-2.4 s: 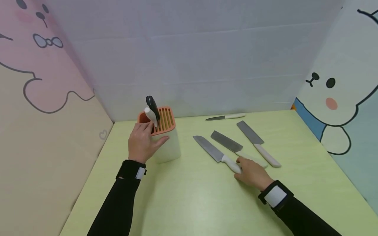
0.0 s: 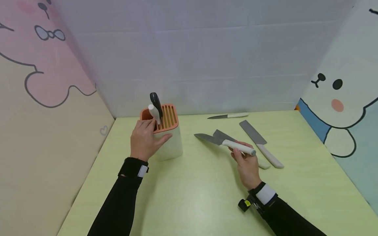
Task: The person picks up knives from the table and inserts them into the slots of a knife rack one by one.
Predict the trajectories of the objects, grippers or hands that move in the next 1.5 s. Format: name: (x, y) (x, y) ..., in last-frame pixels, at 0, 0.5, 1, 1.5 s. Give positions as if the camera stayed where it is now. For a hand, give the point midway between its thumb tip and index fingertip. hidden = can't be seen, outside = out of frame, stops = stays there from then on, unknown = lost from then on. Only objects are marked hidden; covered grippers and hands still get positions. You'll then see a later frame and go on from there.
santoku knife with white handle and metal end cap: (223, 142) (230, 137) (249, 129) (253, 132)
right hand: (236, 146) (246, 139) (274, 131) (278, 129)

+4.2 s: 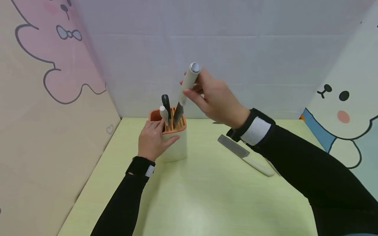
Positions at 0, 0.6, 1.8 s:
santoku knife with white handle and metal end cap: (184, 97) (175, 99) (173, 112)
right hand: (185, 86) (173, 95) (170, 110)

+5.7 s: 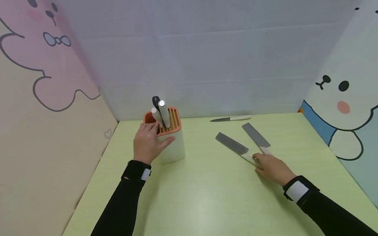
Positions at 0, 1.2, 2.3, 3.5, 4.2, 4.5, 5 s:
narrow cleaver with cream handle: (243, 152) (238, 156) (222, 160) (221, 167) (223, 161) (227, 153) (240, 138)
right hand: (254, 164) (243, 168) (218, 173) (211, 174) (218, 162) (222, 156) (239, 138)

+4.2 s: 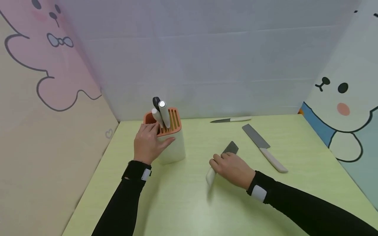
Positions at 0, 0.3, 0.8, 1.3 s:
narrow cleaver with cream handle: (223, 161) (227, 154) (240, 139) (252, 121)
right hand: (218, 163) (222, 157) (239, 139) (254, 115)

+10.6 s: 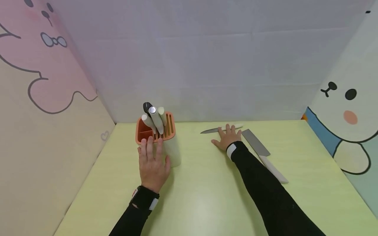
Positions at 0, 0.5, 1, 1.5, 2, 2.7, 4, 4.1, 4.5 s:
small paring knife with white handle: (221, 129) (216, 136) (211, 145) (207, 148) (207, 147) (213, 147) (214, 153) (214, 152) (221, 148)
right hand: (215, 134) (211, 140) (210, 150) (209, 153) (209, 151) (212, 145) (214, 154) (214, 155) (217, 152)

